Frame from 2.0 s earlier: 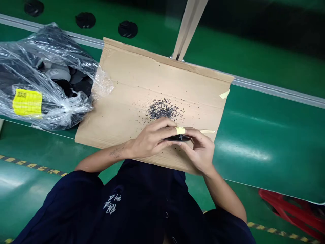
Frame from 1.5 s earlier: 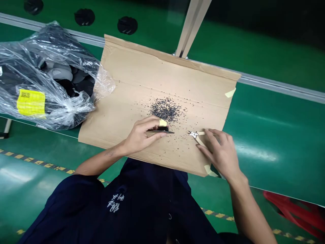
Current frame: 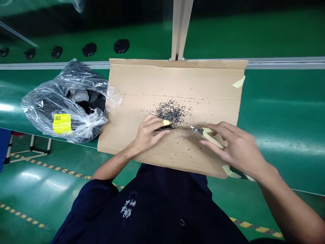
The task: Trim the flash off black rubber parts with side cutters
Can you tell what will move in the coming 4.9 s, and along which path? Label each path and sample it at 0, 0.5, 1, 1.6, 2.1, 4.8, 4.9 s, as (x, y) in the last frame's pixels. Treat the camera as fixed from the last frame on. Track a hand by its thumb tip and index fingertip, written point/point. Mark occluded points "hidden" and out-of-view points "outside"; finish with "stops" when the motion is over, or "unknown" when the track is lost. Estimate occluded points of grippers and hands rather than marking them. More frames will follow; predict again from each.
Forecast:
side cutters with cream handles: (206, 135) (171, 154) (196, 143) (193, 142) (197, 140) (212, 133) (212, 133)
black oval rubber part: (164, 127) (179, 135) (172, 143) (170, 144) (168, 144) (133, 44) (133, 44)
thin black round disc: hidden hidden hidden hidden hidden (104, 95) (128, 103)
left hand: (174, 130)/(174, 123) (175, 137)/(180, 131) (175, 142)/(180, 135) (174, 143)/(181, 133) (172, 146)/(177, 136) (95, 97)/(102, 98) (114, 105)/(119, 99)
right hand: (196, 138)/(197, 126) (183, 143)/(175, 140) (193, 139)/(190, 132) (192, 139)/(188, 132) (197, 137)/(194, 134) unknown

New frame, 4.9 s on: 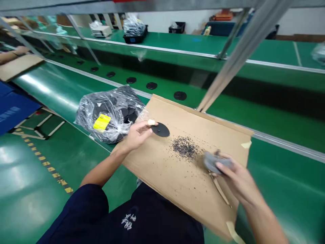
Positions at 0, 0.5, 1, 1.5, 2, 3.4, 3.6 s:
black oval rubber part: (216, 163) (193, 178) (196, 179) (195, 174) (194, 175) (196, 183) (195, 182)
thin black round disc: (160, 129) (191, 166) (188, 170) (190, 169) hidden hidden hidden
left hand: (152, 128)/(154, 124) (182, 162)/(187, 169) (180, 173)/(181, 176) (186, 172)/(191, 157) (194, 177)/(195, 168) (196, 184)/(200, 178) (198, 191)/(202, 179)
right hand: (216, 157)/(210, 154) (193, 173)/(188, 172) (195, 176)/(190, 177) (192, 173)/(187, 166) (195, 177)/(191, 165) (195, 182)/(190, 174) (194, 183)/(188, 175)

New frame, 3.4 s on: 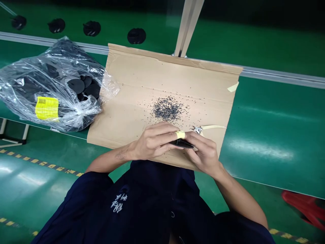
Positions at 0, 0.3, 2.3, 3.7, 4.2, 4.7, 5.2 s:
side cutters with cream handles: (203, 130) (203, 130) hidden (189, 132) (193, 131) (168, 140) (189, 134)
black oval rubber part: (182, 144) (181, 143) (159, 121) (164, 131) (170, 126) (172, 128) (172, 133)
left hand: (182, 145)/(185, 138) (183, 152)/(188, 138) (166, 123)/(168, 115) (172, 137)/(174, 128) (172, 129)/(177, 122) (170, 130)/(174, 123) (169, 133)/(176, 125)

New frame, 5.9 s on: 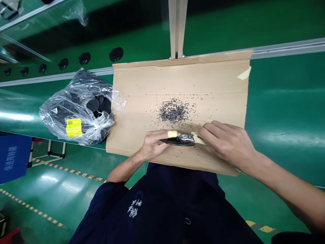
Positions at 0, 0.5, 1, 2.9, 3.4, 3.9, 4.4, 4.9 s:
side cutters with cream handles: (196, 139) (196, 126) (218, 126) (223, 123) stops
black oval rubber part: (177, 141) (181, 130) (146, 54) (137, 50) stops
black oval rubber part: hidden hidden hidden hidden hidden hidden (179, 117) (186, 128)
thin black round disc: hidden hidden hidden (121, 104) (99, 103) (107, 104) (116, 105) (128, 106)
left hand: (176, 141)/(182, 133) (177, 135)/(182, 127) (145, 52)/(148, 57) (119, 99)/(119, 103) (95, 108)/(98, 109) (183, 107)/(181, 95) (133, 102)/(132, 105) (128, 106)/(126, 100)
right hand: (205, 130)/(198, 132) (201, 126)/(199, 121) (215, 129)/(214, 118) unknown

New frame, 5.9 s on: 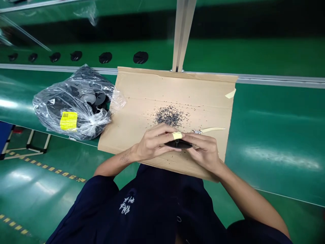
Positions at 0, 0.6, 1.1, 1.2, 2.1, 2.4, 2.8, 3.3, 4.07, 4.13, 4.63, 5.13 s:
side cutters with cream handles: (204, 131) (204, 131) (203, 135) (203, 135) (193, 144) (192, 132) (188, 135) (192, 143) (193, 140) (192, 139) (206, 137) (210, 143)
black oval rubber part: (178, 144) (179, 145) (166, 136) (168, 137) (168, 142) (169, 127) (173, 130) (173, 141) (173, 141) (177, 140) (162, 46) (161, 60)
left hand: (181, 149)/(187, 134) (180, 147)/(190, 136) (171, 138)/(171, 131) (174, 139)/(175, 133) (175, 147)/(177, 140) (175, 130)/(174, 124) (174, 134)/(172, 126) (169, 139)/(178, 133) (173, 145)/(180, 135) (173, 144)/(181, 136) (166, 48)/(163, 52) (153, 86)/(152, 90)
right hand: (183, 140)/(174, 135) (180, 144)/(172, 139) (202, 140)/(203, 127) (201, 140)/(199, 127) (190, 146)/(185, 137) (190, 137)/(189, 127) (178, 136)/(179, 128) (190, 142)/(186, 131) (193, 138)/(187, 133) (193, 137)/(188, 132) (201, 139)/(202, 128) (220, 136)/(216, 129)

